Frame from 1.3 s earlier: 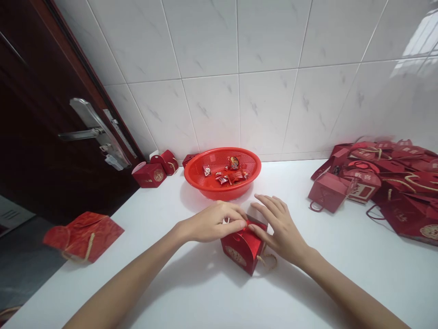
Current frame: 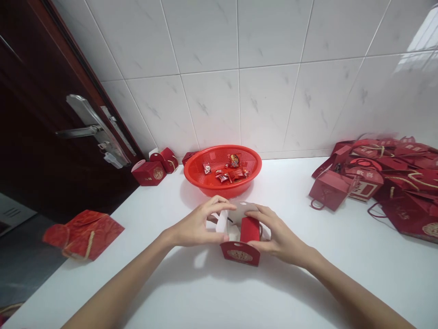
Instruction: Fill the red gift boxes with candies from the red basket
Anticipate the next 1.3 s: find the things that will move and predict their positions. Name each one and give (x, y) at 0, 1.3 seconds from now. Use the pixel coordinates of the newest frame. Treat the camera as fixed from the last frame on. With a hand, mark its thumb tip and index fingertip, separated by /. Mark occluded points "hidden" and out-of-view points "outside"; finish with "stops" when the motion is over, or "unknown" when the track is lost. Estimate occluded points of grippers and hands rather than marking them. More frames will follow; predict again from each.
left hand: (229, 238)/(239, 212) (249, 191)/(240, 192)
right hand: (244, 248)/(242, 219) (274, 211)/(261, 213)

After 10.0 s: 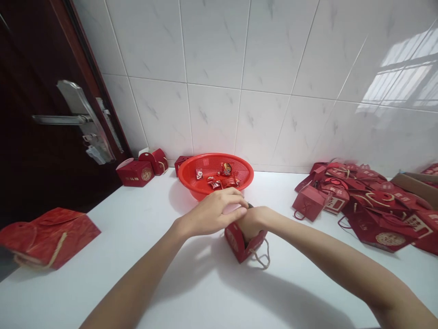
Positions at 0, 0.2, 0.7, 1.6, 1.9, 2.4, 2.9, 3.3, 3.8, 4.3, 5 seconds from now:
red gift box with gold emblem and rope handle: (244, 238) (238, 239) (242, 237) (241, 232) (242, 227) stops
left hand: (245, 207)/(248, 212) (241, 204)/(243, 212) (239, 214)/(241, 212) (240, 216)/(239, 218) (229, 183)/(231, 182) (219, 178)/(220, 176) (215, 201)/(215, 192) (228, 185)/(226, 184) (226, 170)/(229, 172) (230, 182)/(229, 184) (227, 188)/(228, 187)
right hand: (246, 239)/(248, 240) (248, 232)/(245, 232) (253, 225)/(249, 223) (249, 222)/(250, 219) (251, 179)/(251, 186) (249, 179)/(244, 184) stops

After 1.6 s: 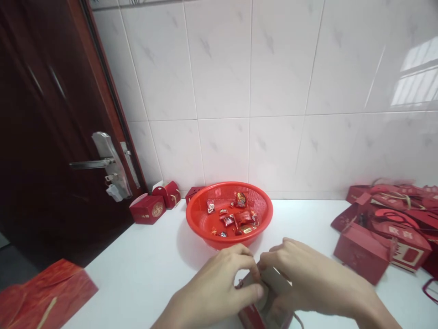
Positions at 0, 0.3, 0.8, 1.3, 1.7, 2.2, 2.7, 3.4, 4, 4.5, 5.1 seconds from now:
left hand: (261, 289)/(261, 291) (245, 226)/(246, 222) (234, 212)/(235, 209) (230, 245)/(229, 231) (244, 222)/(243, 221) (242, 202)/(245, 204) (246, 217)/(246, 219) (243, 226)/(245, 223) (244, 219)/(243, 221) (242, 205)/(240, 208) (250, 203)/(246, 206)
right hand: (277, 296)/(278, 293) (272, 223)/(273, 231) (270, 216)/(264, 222) stops

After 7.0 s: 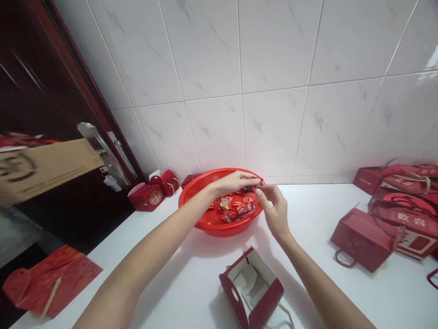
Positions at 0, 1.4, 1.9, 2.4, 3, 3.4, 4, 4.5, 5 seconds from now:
handful of wrapped candies: (256, 186) (268, 194) (267, 194) (258, 193) (256, 192) stops
left hand: (263, 182)/(259, 189) (251, 210)/(252, 215) (236, 192)/(244, 193) (233, 188)/(231, 188) (234, 184)/(232, 184) (235, 181)/(234, 181) (232, 180)/(230, 181) (228, 198)/(230, 198) (230, 196)/(221, 194)
right hand: (258, 189)/(260, 191) (270, 184)/(272, 187) (266, 184)/(266, 186) (259, 184)/(260, 184) (255, 186)/(255, 185) (254, 186)/(251, 187) stops

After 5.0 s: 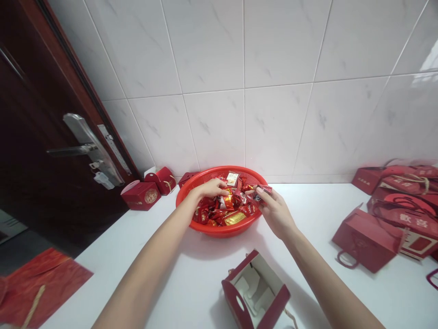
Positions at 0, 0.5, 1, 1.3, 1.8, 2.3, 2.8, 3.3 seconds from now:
red and gold candy packet: hidden hidden (217, 196) (213, 199) (239, 190) (245, 192) (241, 191) (247, 193)
left hand: (231, 195)/(221, 193) (223, 182)/(227, 180) (202, 215)/(208, 216) (216, 199)/(212, 200) (232, 189)/(236, 190) (245, 195)/(245, 180) (243, 190)/(243, 184) (255, 196)/(253, 190)
right hand: (257, 187)/(253, 189) (257, 187)/(253, 188) (255, 188)/(251, 190) (255, 188)/(252, 190) (256, 189)/(252, 188) (254, 189)/(250, 186) (259, 186)/(252, 185) (260, 183)/(250, 180)

